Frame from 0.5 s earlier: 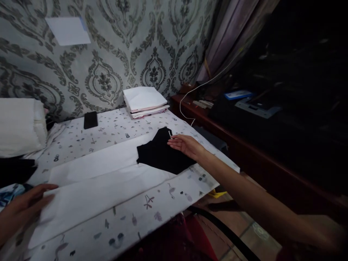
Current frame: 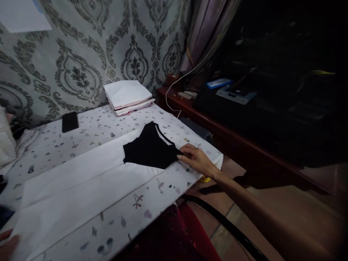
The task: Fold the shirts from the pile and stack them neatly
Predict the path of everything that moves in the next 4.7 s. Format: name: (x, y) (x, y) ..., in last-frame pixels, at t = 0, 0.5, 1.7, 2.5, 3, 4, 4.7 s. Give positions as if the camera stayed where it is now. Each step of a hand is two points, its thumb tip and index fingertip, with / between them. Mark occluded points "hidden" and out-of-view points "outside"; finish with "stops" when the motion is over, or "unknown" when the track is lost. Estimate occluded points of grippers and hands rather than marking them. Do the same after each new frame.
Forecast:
white T-shirt with black sleeves: (106, 174) (112, 168) (126, 165) (132, 175) (122, 176) (118, 175) (113, 179)
right hand: (177, 154)/(181, 158) (178, 150)/(184, 156) (182, 149)/(182, 150) (177, 143)/(174, 146) (156, 122)/(156, 124) (154, 119)/(151, 118) (151, 131)/(146, 127)

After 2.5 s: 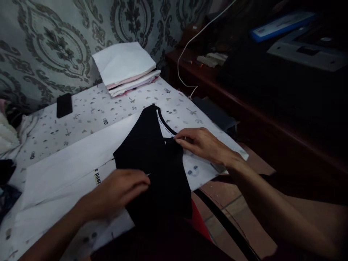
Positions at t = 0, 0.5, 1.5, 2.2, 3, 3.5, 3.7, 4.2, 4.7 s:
white T-shirt with black sleeves: (111, 181) (111, 172) (108, 171) (103, 174) (101, 177) (95, 171) (94, 171) (102, 167) (102, 158)
left hand: (146, 186)/(150, 188) (95, 134)/(96, 134) (95, 133)/(96, 131) (42, 153)/(38, 147) (152, 229)/(154, 232) (99, 134)/(102, 136) (109, 134)/(109, 132) (123, 130)/(122, 126) (127, 120)/(123, 113)
right hand: (177, 140)/(174, 143) (155, 108)/(156, 110) (153, 103)/(151, 101) (144, 122)/(140, 115) (182, 152)/(173, 152) (177, 144)/(177, 146) (178, 143)/(178, 146) (182, 147)/(183, 149) (179, 141)/(180, 145)

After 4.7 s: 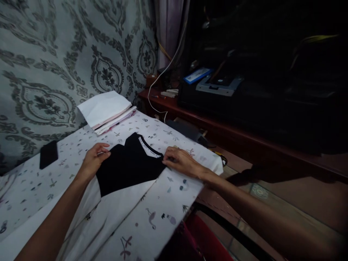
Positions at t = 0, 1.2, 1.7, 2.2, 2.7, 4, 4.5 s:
white T-shirt with black sleeves: (92, 199) (91, 202) (101, 197) (98, 205) (97, 202) (87, 210) (89, 204)
left hand: (114, 153)/(110, 148) (112, 156)/(110, 151) (56, 220)/(58, 219) outside outside (82, 234)/(98, 216) (110, 206)/(114, 187)
right hand: (163, 161)/(165, 164) (121, 160)/(118, 154) (119, 162)/(117, 153) (90, 216)/(84, 218) (86, 200)/(86, 198) (128, 145)/(128, 143) (142, 149)/(137, 145)

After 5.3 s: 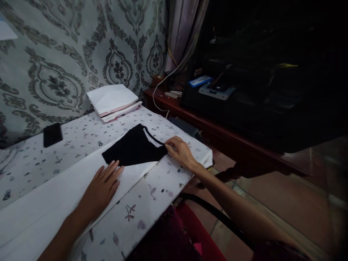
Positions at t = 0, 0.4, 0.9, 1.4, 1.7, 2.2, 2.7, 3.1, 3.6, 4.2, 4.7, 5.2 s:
white T-shirt with black sleeves: (98, 178) (96, 180) (96, 180) (96, 180) (91, 187) (92, 187) (95, 183) (88, 188) (97, 184) (96, 183) (104, 179) (104, 179)
left hand: (118, 181)/(124, 166) (119, 181)/(125, 166) (120, 181)/(124, 168) (49, 219)/(54, 198) outside outside (35, 233)/(37, 208) outside outside (2, 226)/(14, 214) (26, 206)/(23, 194) (1, 223)/(11, 201)
right hand: (166, 145)/(165, 146) (150, 172)/(144, 158) (125, 153)/(123, 141) (128, 149)/(128, 141) (104, 174)/(104, 172) (73, 206)/(72, 207) (69, 213)/(64, 203) (72, 216)/(68, 199) (73, 215)/(68, 200) (72, 215)/(67, 199) (78, 211)/(74, 192) (92, 199)/(90, 176)

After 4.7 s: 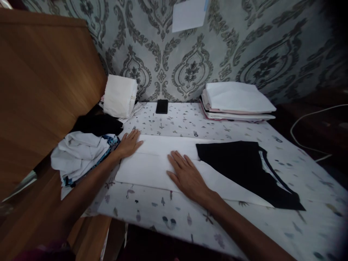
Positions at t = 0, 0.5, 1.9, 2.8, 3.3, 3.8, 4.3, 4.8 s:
white T-shirt with black sleeves: (193, 165) (193, 165) (192, 165) (203, 166) (215, 169) (214, 171) (211, 170) (214, 170)
left hand: (141, 141)/(140, 133) (136, 142)/(138, 133) (134, 137)/(133, 135) (156, 125)/(156, 124) (196, 142)/(195, 139) (201, 139)/(194, 140) (197, 139)/(197, 139) (198, 161)/(199, 162)
right hand: (168, 171)/(168, 156) (177, 171)/(182, 153) (121, 188)/(123, 179) (166, 176)/(168, 176) (207, 187)/(202, 181) (208, 183)/(200, 168) (210, 189)/(201, 173) (203, 167)/(209, 175)

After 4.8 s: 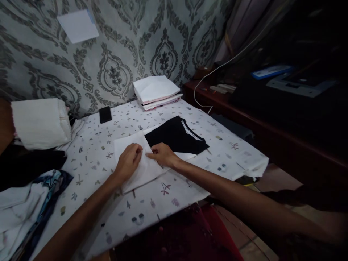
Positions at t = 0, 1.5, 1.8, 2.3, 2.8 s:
left hand: (141, 152)/(142, 152) (116, 137)/(116, 139) (129, 178)/(128, 171) (130, 185)/(131, 180) (118, 195)/(122, 186)
right hand: (147, 155)/(153, 159) (131, 149)/(133, 138) (130, 149)/(131, 140) (118, 161)/(119, 150) unknown

